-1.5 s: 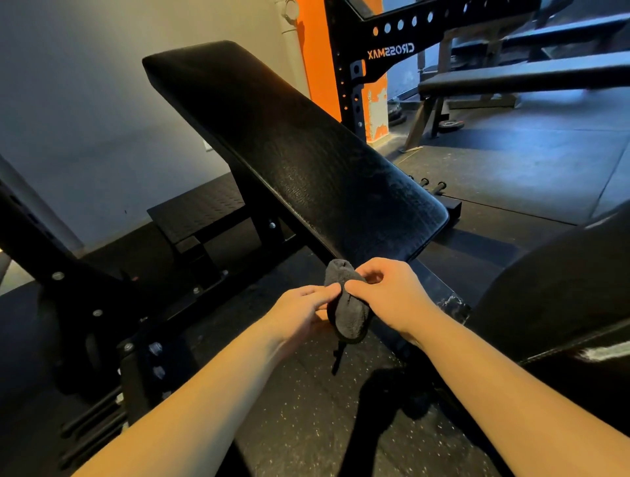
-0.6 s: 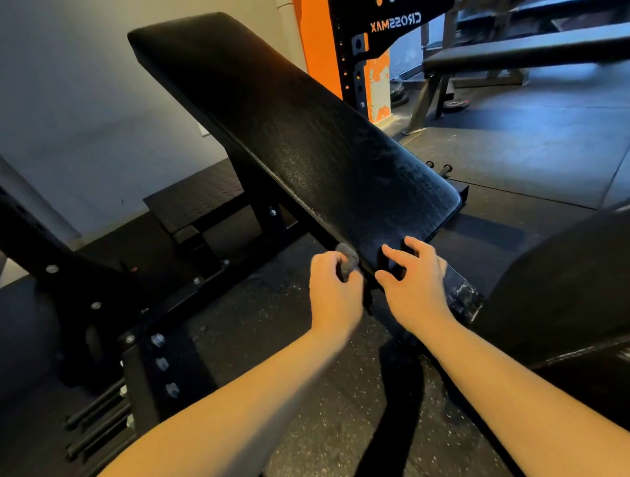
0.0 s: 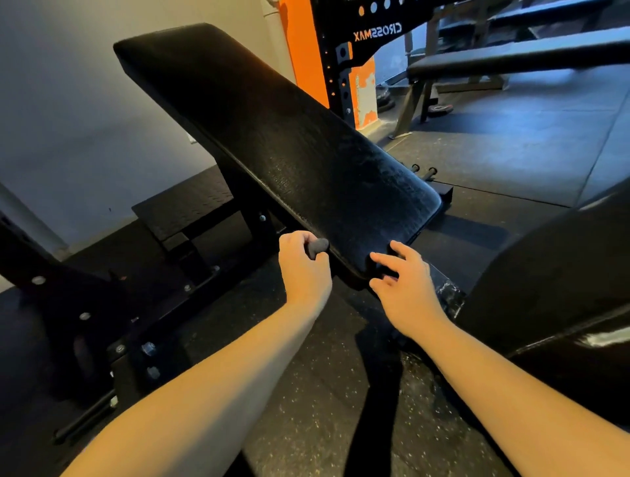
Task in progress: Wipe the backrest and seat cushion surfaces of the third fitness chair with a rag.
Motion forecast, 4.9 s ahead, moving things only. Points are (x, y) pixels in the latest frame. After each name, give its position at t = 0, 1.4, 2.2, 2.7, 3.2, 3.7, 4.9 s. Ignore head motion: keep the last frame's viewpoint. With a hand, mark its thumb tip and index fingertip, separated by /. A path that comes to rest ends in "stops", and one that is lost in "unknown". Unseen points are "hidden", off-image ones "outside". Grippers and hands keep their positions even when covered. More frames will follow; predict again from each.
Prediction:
green and gray rag: (317, 247) (382, 268) (400, 257) (386, 328) (424, 442) (396, 443) (424, 471)
left hand: (318, 251)/(317, 247) (337, 244)/(320, 247) (342, 245)/(323, 245) (362, 303)/(359, 310) (417, 416)/(423, 420) (427, 403)/(420, 407) (370, 424)/(379, 398)
right hand: (373, 280)/(371, 250) (373, 269)/(402, 263) (395, 259)/(394, 249) (399, 318)/(387, 313) (459, 425)/(424, 434) (437, 475)/(429, 458) (431, 432)/(411, 426)

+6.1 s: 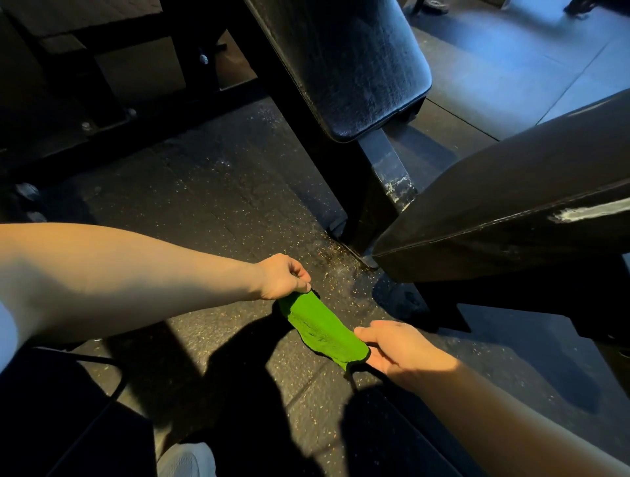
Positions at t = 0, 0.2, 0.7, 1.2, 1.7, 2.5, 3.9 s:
green and gray rag: (323, 329) (326, 314) (324, 314) (337, 300) (336, 320) (428, 183) outside
left hand: (307, 288)/(310, 286) (319, 290)/(318, 278) (332, 280)/(299, 283) (332, 303)/(332, 301) (308, 273)/(330, 275) (450, 160)/(466, 153) outside
right hand: (352, 336)/(356, 330) (342, 340)/(355, 319) (350, 323)/(354, 327) (352, 322)/(340, 312) (336, 304)/(349, 322) (458, 214)/(450, 170) outside

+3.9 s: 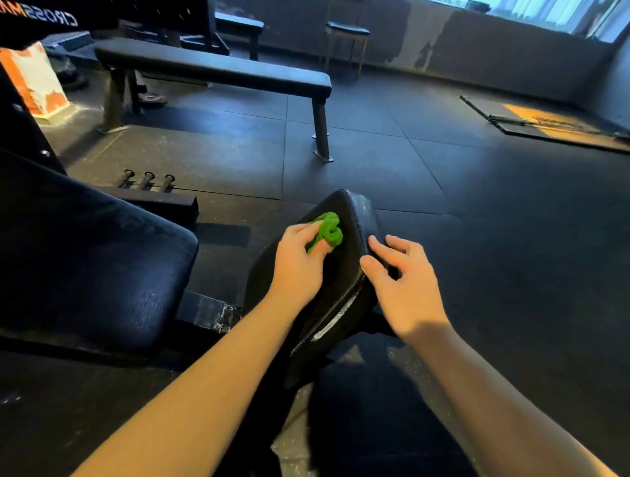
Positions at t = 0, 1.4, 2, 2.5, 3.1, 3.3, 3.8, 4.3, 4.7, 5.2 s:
green and gray rag: (328, 231) (373, 185) (287, 239) (320, 224) (340, 280) (331, 294) (359, 283) (299, 297) (310, 260) (319, 208)
left hand: (330, 237)/(330, 217) (369, 185)/(363, 183) (289, 239)/(282, 244) (322, 215)/(314, 222) (339, 256)/(329, 265) (333, 275)/(324, 281) (358, 264)/(351, 269) (298, 280)/(295, 290) (306, 248)/(307, 254) (314, 205)/(315, 209)
right hand: (366, 256)/(373, 234) (363, 252)/(370, 229) (360, 254)/(368, 228) (360, 253)/(369, 228) (363, 257)/(368, 231) (365, 257)/(370, 229) (387, 254)/(377, 227) (360, 254)/(368, 228) (355, 251)/(365, 224) (355, 249)/(365, 224)

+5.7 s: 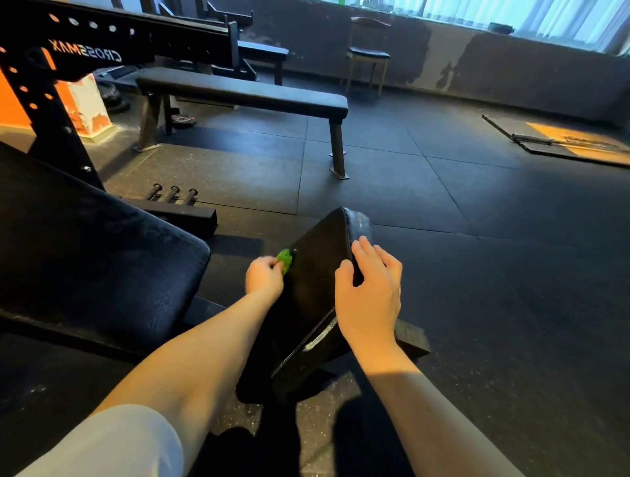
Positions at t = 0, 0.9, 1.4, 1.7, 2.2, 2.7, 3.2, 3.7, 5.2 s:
green and gray rag: (285, 261) (310, 228) (289, 254) (305, 232) (304, 229) (273, 270) (282, 286) (296, 302) (253, 359)
left hand: (280, 263)/(283, 268) (304, 229)/(306, 226) (285, 253)/(287, 251) (301, 234)/(303, 229) (299, 229)/(300, 228) (271, 272)/(272, 271) (277, 292)/(279, 281) (293, 313)/(298, 297) (249, 363)/(248, 355)
right hand: (347, 263)/(357, 238) (344, 261)/(350, 236) (345, 261)/(351, 235) (345, 262)/(351, 237) (343, 261)/(349, 236) (343, 263)/(349, 238) (344, 263)/(350, 237) (333, 288)/(362, 253) (324, 295)/(363, 260)

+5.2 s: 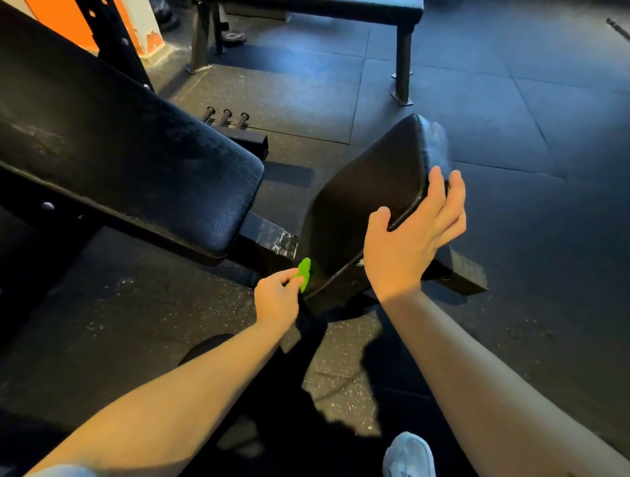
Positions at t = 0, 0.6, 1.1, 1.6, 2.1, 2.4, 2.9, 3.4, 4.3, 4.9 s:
green and gray rag: (304, 273) (310, 237) (310, 231) (308, 216) (318, 190) (312, 206) (310, 263) (399, 164) (438, 145) (444, 138)
left hand: (301, 276)/(300, 269) (310, 246)/(309, 237) (311, 227)/(311, 230) (308, 216)/(305, 218) (317, 190)/(318, 192) (310, 207)/(311, 211) (306, 262)/(308, 265) (411, 120)/(409, 129) (434, 165)/(416, 140) (434, 167)/(416, 142)
right hand: (386, 210)/(437, 171) (388, 210)/(439, 171) (384, 210)/(437, 171) (383, 213)/(434, 174) (383, 211)/(432, 171) (384, 211)/(435, 172) (382, 212)/(433, 171) (436, 167)/(450, 146) (441, 153)/(438, 166) (443, 134)/(434, 137)

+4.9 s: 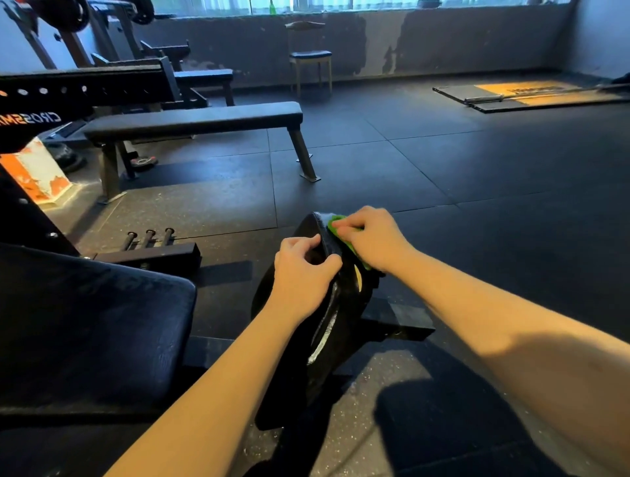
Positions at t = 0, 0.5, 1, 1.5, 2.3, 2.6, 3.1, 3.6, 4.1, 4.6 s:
green and gray rag: (340, 228) (319, 209) (341, 233) (365, 275) (364, 288) (356, 276) (357, 311) (345, 349) (337, 369) (332, 367)
left hand: (339, 255)/(320, 235) (338, 256)/(319, 234) (338, 256)/(323, 236) (338, 255)/(326, 238) (325, 279)/(322, 277) (323, 300)/(322, 293) (311, 325)/(311, 313) (312, 330)/(312, 315) stops
right hand: (337, 226)/(332, 228) (325, 206)/(318, 208) (327, 217)/(322, 215) (347, 255)/(338, 249) (346, 263)/(333, 260) (344, 255)/(334, 249) (352, 293)/(353, 283) (343, 323)/(340, 313) (332, 341)/(327, 334) (329, 340)/(324, 332)

